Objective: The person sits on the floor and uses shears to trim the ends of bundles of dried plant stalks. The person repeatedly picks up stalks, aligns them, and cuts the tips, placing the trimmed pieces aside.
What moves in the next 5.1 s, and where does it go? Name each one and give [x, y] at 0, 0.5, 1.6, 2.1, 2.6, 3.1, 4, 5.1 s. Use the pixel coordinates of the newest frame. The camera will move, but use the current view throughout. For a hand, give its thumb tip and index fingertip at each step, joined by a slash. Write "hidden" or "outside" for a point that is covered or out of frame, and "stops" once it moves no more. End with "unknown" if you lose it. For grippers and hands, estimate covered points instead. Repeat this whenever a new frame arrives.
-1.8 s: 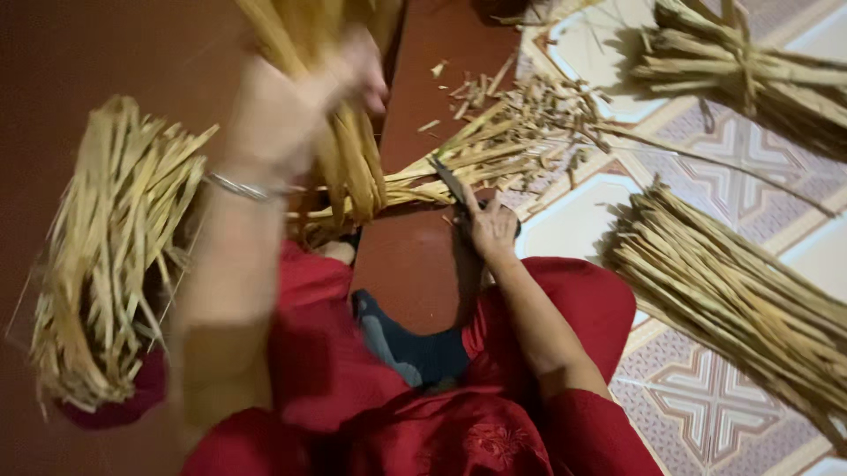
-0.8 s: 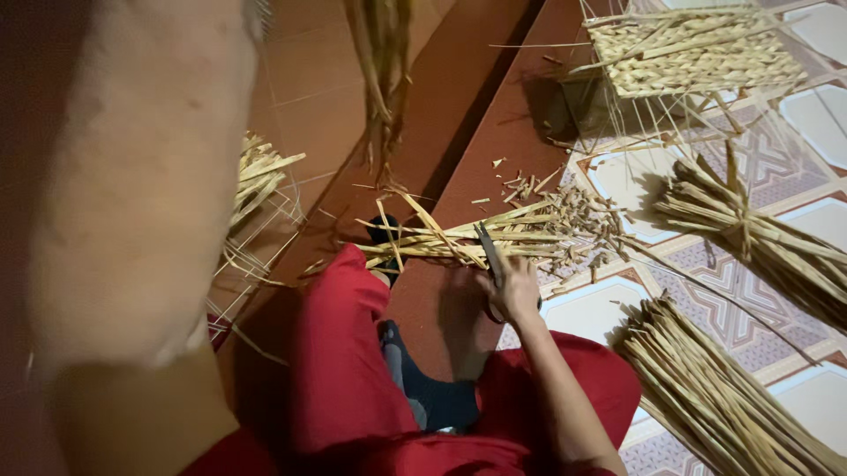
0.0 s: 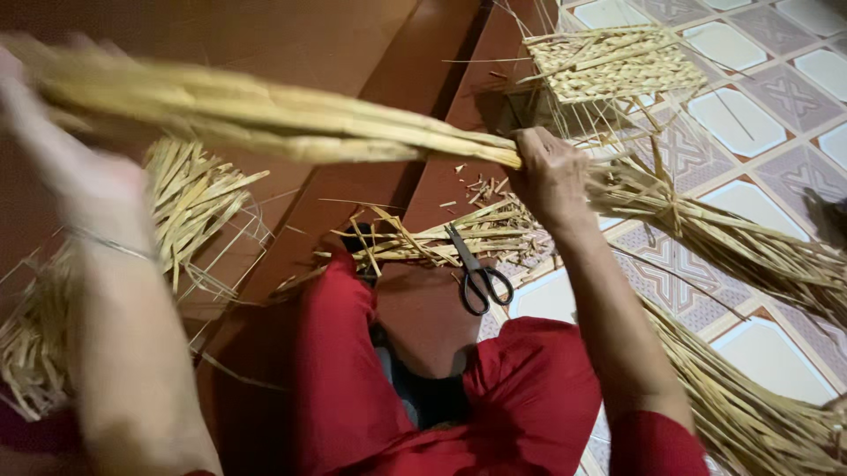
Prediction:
black-handled shears: [474, 271] [474, 271] [473, 265] [513, 224] [519, 230] [553, 225] [514, 240] [509, 240]
small bunch of uneven dried stalks: hidden [492, 206] [426, 173] [447, 190] [454, 211] [459, 228] [453, 219] [424, 193]
left hand: [104, 80]/[116, 70] [457, 231]/[454, 165] [438, 184]/[431, 187] [448, 192]/[443, 194] [450, 215]/[448, 216] [447, 238]/[446, 237] [451, 226]/[444, 224] [418, 214]/[412, 225]
right hand: [505, 146]/[514, 145] [489, 201]/[490, 190] [475, 287]/[491, 271] [513, 244]/[508, 222] [515, 241]/[502, 236] [559, 236]/[536, 223] [507, 253]/[512, 232] [517, 248]/[489, 247]

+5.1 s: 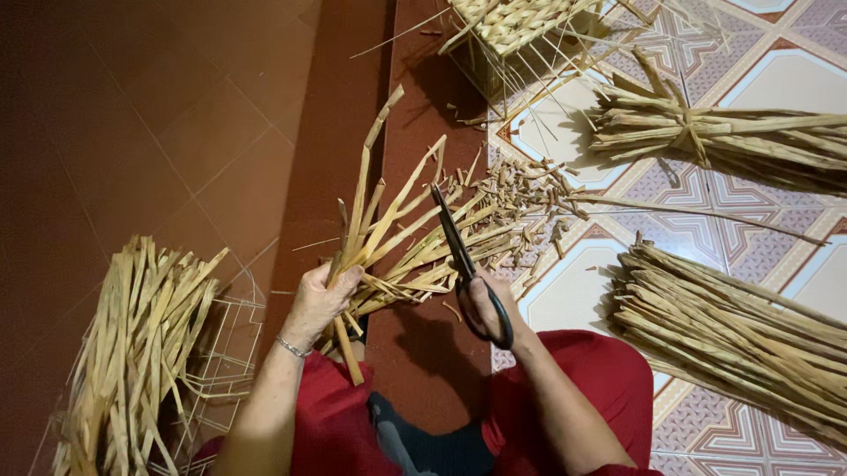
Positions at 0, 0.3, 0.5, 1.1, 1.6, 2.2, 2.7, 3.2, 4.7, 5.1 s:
black-handled shears: [467, 268] [478, 262] [475, 263] [483, 252] [487, 251] [491, 250] [511, 245] [507, 245] [495, 243] [495, 243]
small bunch of uneven dried stalks: [357, 241] [351, 241] [348, 240] [352, 251] [338, 242] [330, 245] [320, 247] [352, 239] hidden hidden
large bundle of dried stalks: [735, 337] [735, 337] [735, 337] [735, 337] [735, 337] [735, 337] [735, 337] [735, 337] [781, 344] [773, 338]
left hand: [357, 269]/[358, 279] [352, 269]/[355, 279] [347, 272]/[351, 283] [348, 278]/[344, 297] [337, 260]/[336, 280] [331, 258]/[331, 279] [330, 262]/[328, 275] [365, 263]/[368, 269] [447, 294]/[449, 265] [444, 308]/[449, 283]
right hand: [475, 281]/[453, 274] [482, 276]/[458, 273] [489, 262]/[467, 287] [494, 255]/[469, 257] [492, 266]/[473, 264] [508, 274]/[473, 248] [499, 252]/[512, 247] [487, 273]/[508, 262] outside [721, 362]/[787, 339]

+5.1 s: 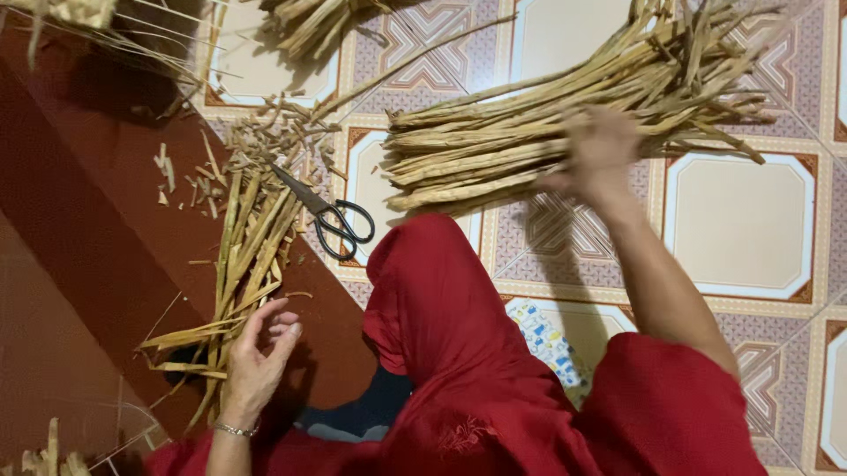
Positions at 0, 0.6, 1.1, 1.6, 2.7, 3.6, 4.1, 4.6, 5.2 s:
large bundle of dried stalks: [569, 132] [580, 140] [573, 119] [565, 119] [559, 114] [448, 239] [443, 237] [438, 244] [446, 272]
single long thin dried stalk: [417, 56] [417, 56] [417, 56] [417, 56] [383, 61] [350, 155] [358, 158] [336, 181] hidden
left hand: [295, 331]/[285, 305] [305, 355]/[293, 325] [325, 294]/[316, 277] [384, 181]/[370, 173] [332, 112]/[334, 108] [380, 251]/[385, 257] [398, 284]/[408, 294] [401, 292]/[393, 277] [395, 278]/[410, 275]
right hand: [545, 183]/[572, 129] [506, 201]/[480, 110] [499, 189]/[472, 100] [503, 197]/[467, 105] [494, 150]/[482, 108] [418, 271]/[386, 234] [402, 270]/[377, 198] [390, 261]/[381, 189] [414, 285]/[378, 240]

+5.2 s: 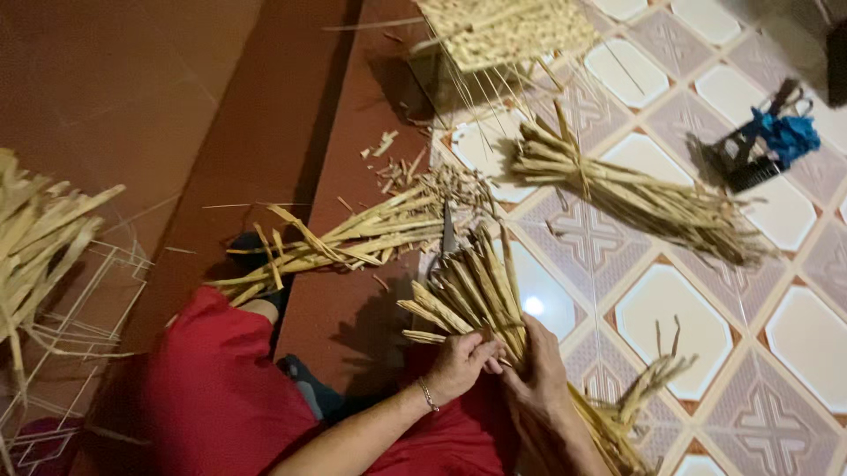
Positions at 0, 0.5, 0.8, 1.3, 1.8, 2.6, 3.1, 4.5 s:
large bundle of dried stalks: [529, 370] [512, 363] [513, 367] [526, 379] [522, 379] [539, 375] [538, 370] [537, 385]
left hand: [494, 342]/[500, 350] [496, 345]/[498, 337] [505, 354]/[510, 340] [507, 361]/[511, 346] [511, 358]/[507, 358] [515, 363]/[504, 359] [520, 364]/[502, 371] [499, 337]/[508, 330]
right hand: [504, 358]/[528, 311] [512, 349]/[515, 331] [510, 351]/[515, 337] [522, 362]/[528, 351] [520, 355]/[524, 351] [520, 352]/[529, 354] [533, 327]/[544, 336] [517, 363]/[518, 348]

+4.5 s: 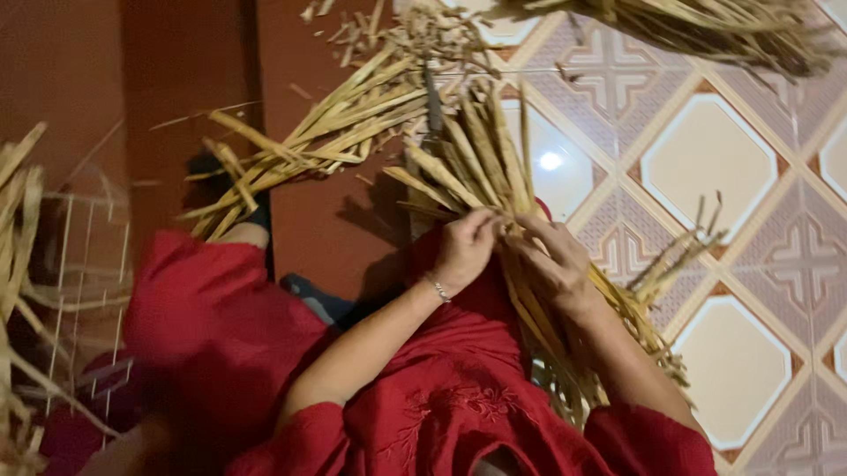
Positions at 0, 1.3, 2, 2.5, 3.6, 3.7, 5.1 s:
black-handled shears: [434, 106] [434, 106] [434, 106] [434, 106] [434, 106] [434, 106] [495, 131]
large bundle of dried stalks: [543, 264] [535, 244] [523, 243] [536, 249] [642, 105] stops
left hand: [497, 222]/[506, 213] [517, 256]/[507, 247] [501, 257]/[493, 263] [485, 213]/[463, 220] [440, 231]/[435, 222] [423, 241]/[419, 232] [393, 156]/[367, 123]
right hand: [514, 248]/[514, 232] [533, 231]/[533, 231] [533, 232]/[552, 206] [541, 344]/[599, 269] [615, 163]/[636, 138] [579, 177]/[603, 156] [482, 143]/[487, 139]

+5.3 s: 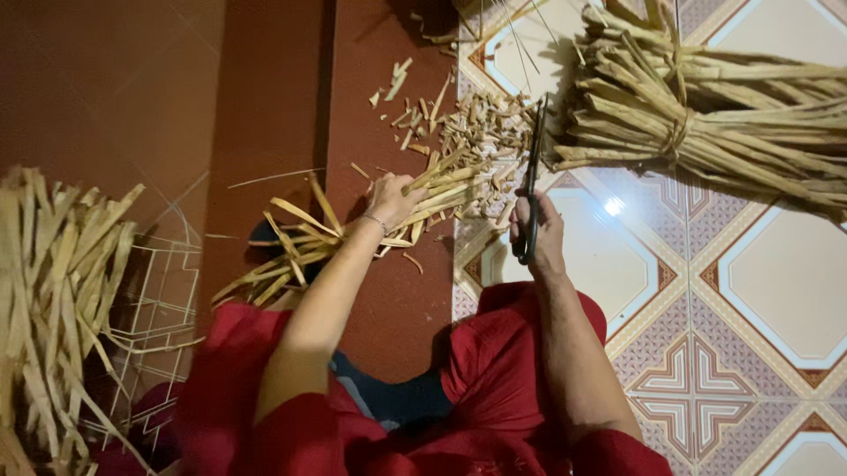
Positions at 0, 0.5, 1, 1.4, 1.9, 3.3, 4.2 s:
black-handled shears: [531, 188] [460, 215] [451, 213] stops
small handful of flat dried stalks: [413, 192] [392, 174] [415, 193] [417, 193] [423, 187] [413, 173] [408, 178]
left hand: [425, 195]/[412, 188] [403, 177]/[406, 163] [421, 192]/[427, 191] [425, 192]/[428, 193] [429, 192]/[431, 195] [426, 184]/[419, 179] [424, 188]/[420, 185]
right hand: [517, 201]/[516, 195] [468, 222]/[444, 223] [455, 238]/[439, 213] [447, 241]/[446, 215] [451, 236]/[448, 230] [449, 230]/[452, 199] [444, 237]/[453, 210]

